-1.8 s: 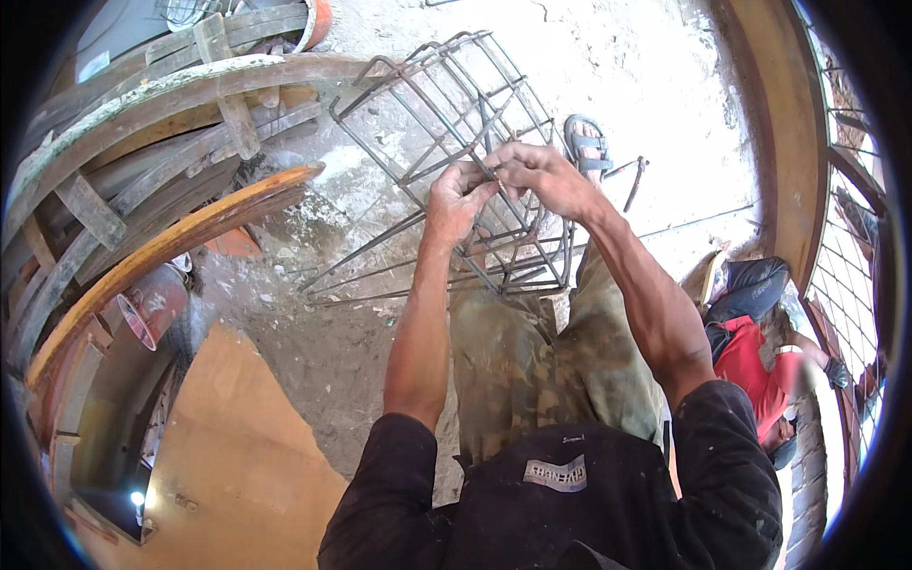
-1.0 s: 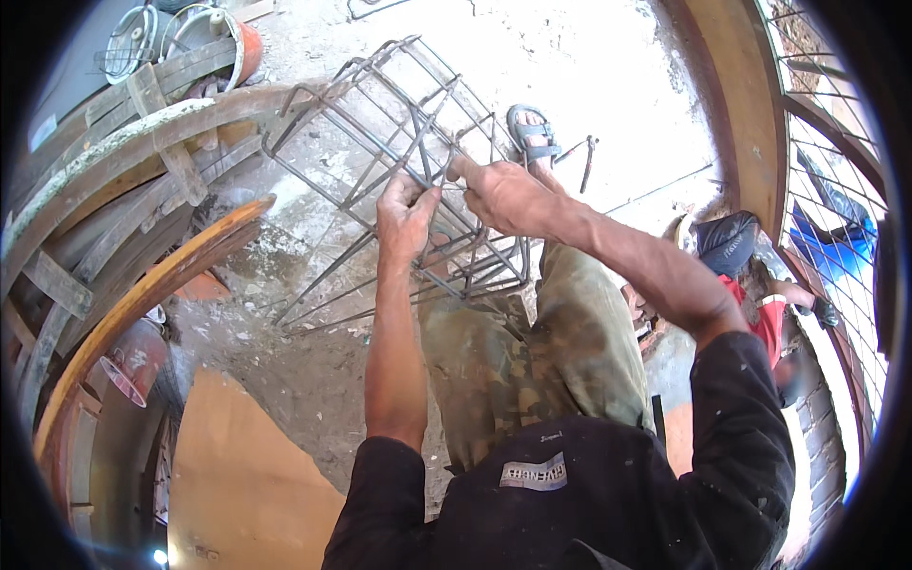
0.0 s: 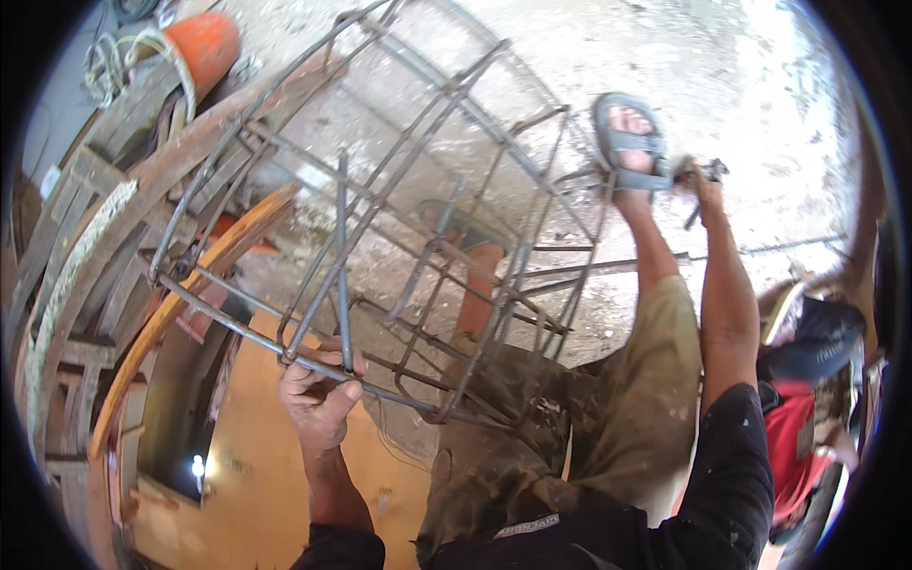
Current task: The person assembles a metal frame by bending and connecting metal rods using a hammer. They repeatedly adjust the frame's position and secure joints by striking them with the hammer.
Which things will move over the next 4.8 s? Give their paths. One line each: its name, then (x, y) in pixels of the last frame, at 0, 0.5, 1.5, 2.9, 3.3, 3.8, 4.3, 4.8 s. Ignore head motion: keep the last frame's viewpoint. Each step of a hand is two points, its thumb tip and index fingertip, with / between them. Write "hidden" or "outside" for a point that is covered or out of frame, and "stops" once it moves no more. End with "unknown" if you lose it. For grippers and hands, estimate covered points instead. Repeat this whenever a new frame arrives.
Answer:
rebar cage frame: (399, 214) (390, 229) (413, 216) (408, 211) (393, 253) stops
long-handled pincers: (698, 182) (674, 124) (500, 330) (467, 322) (472, 307) (439, 337) (465, 321) (471, 310)
left hand: (358, 387)/(345, 363) (374, 368)/(363, 348) (407, 310)/(399, 284) (416, 309)/(408, 282) (417, 362)/(341, 331) (458, 337)/(446, 312) (443, 348)/(416, 310) (472, 342)/(485, 307)
right hand: (690, 160)/(700, 176) (661, 101)/(657, 100) (580, 387)/(510, 347) (531, 380)/(533, 355) (527, 383)/(557, 340) (488, 435)/(393, 358) (560, 347)/(548, 316) (518, 438)/(312, 351)

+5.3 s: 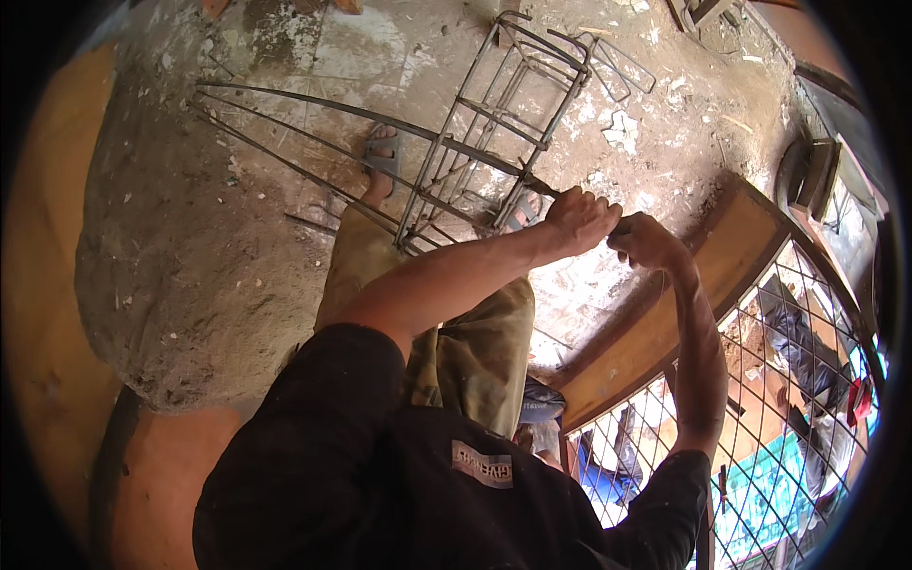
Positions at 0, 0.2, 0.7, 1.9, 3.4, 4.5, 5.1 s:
long-handled pincers: (581, 211) (598, 207) (590, 210) (580, 215) (571, 238) (558, 269) (583, 184)
left hand: (598, 227)/(604, 213) (600, 216)/(603, 212) (592, 231)/(589, 220) (586, 227)/(588, 220) (575, 243)/(580, 227) (575, 242)/(576, 248) (573, 259)/(570, 260)
right hand: (618, 235)/(617, 234) (672, 245)/(666, 244) (636, 224)/(639, 215) (608, 253)/(611, 240) (586, 258)/(590, 264) (573, 302)/(570, 305) (626, 266)/(632, 259)

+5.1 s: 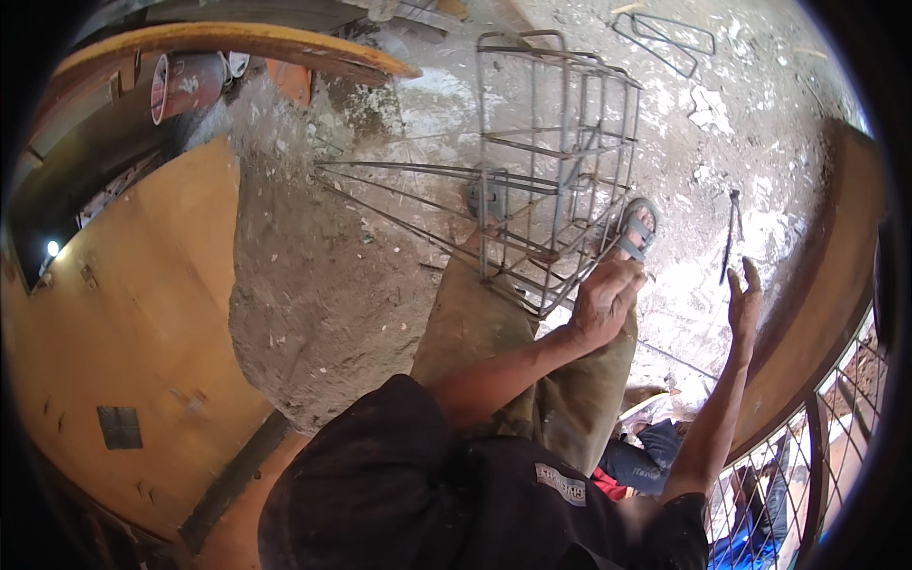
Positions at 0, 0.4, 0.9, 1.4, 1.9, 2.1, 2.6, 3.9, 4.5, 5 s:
rebar cage frame: (549, 171) (549, 171) (549, 171) (560, 178) (562, 179) (560, 183) (539, 177) (520, 176) (530, 178) (541, 183)
left hand: (636, 275)/(637, 277) (500, 238)/(522, 233) (434, 230)/(445, 243) (436, 159)/(449, 166) (438, 159)/(447, 164) (435, 157)/(443, 158) (437, 175)/(445, 183) (473, 193)/(477, 187) (479, 193)/(478, 184) (489, 183)/(499, 174)
right hand: (734, 271)/(743, 261) (529, 285)/(531, 272) (447, 274)/(448, 257) (510, 247)/(518, 229) (520, 252)/(524, 235) (520, 253)/(522, 236) (505, 245)/(517, 227) (515, 189)/(511, 193) (507, 196)/(506, 198) (507, 198)/(506, 198)

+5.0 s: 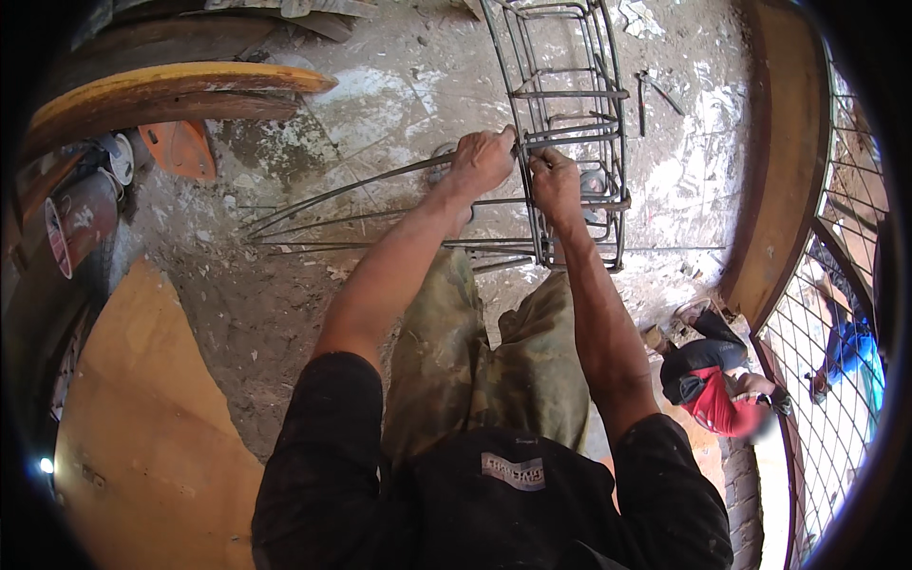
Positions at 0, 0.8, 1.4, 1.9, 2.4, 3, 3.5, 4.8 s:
rebar cage frame: (559, 134) (558, 132) (531, 125) (526, 123) (551, 132) (580, 130) (552, 125) (569, 135)
long-handled pincers: (651, 94) (651, 94) (651, 94) (651, 94) (651, 94) (651, 94) (656, 96) (616, 287)
left hand: (503, 154)/(507, 141) (516, 145)/(487, 119) (532, 171)/(532, 149) (531, 163)/(531, 149) (521, 152)/(514, 149) (491, 140)/(485, 168) (487, 145)/(492, 167) (503, 165)/(515, 155)
right hand: (534, 162)/(530, 162) (541, 163)/(532, 161) (527, 174)/(535, 178) (535, 145)/(541, 146) (539, 161)/(541, 158) (591, 262)/(579, 257) (637, 121)/(648, 108) (606, 307)/(612, 298)

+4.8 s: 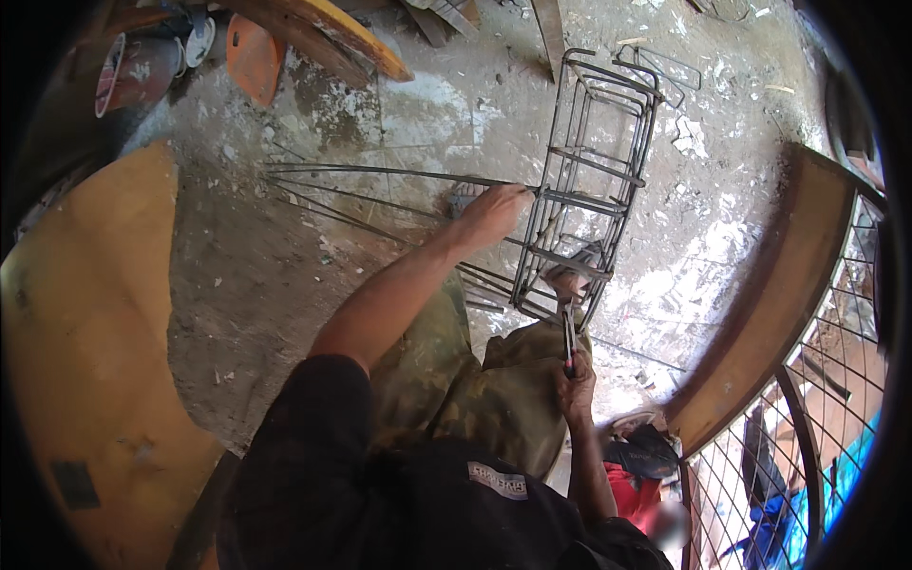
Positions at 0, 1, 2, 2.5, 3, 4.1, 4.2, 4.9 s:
long-handled pincers: (570, 339) (545, 237) (508, 248) (568, 264) (581, 252) (550, 230) (553, 227) (565, 219)
left hand: (515, 206)/(528, 203) (530, 238)/(529, 251) (558, 222)/(566, 239) (585, 227)/(584, 238) (608, 235)/(607, 251) (579, 212)/(584, 223) (582, 208)/(587, 223) (583, 196)/(578, 202)
right hand: (554, 366)/(562, 360) (580, 275)/(576, 266) (533, 257)/(522, 267) (552, 302)/(549, 300) (630, 343)/(642, 331) (545, 285)/(568, 254) (553, 285)/(573, 257) (569, 260)/(577, 262)

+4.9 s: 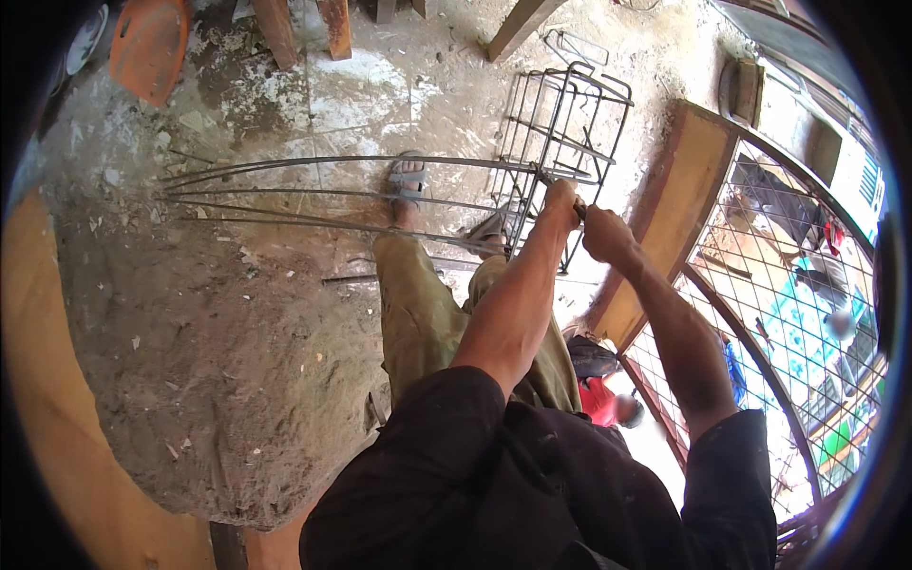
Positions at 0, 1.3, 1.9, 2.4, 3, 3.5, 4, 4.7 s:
long-handled pincers: (574, 204) (574, 222) (532, 266) (617, 310) (624, 315) (602, 285) (638, 269) (638, 269)
left hand: (571, 183)/(571, 188) (559, 178)/(564, 187) (506, 225)/(516, 231) (563, 281)/(563, 286) (593, 264)/(587, 271) (587, 267)/(583, 276) (592, 262)/(587, 261) (551, 258)/(550, 226)
right hand: (592, 234)/(593, 234) (579, 235)/(574, 240) (511, 320)/(502, 317) (536, 324)/(531, 316) (588, 322)/(571, 326) (581, 268)/(571, 274) (595, 268)/(589, 257) (558, 298)/(552, 296)

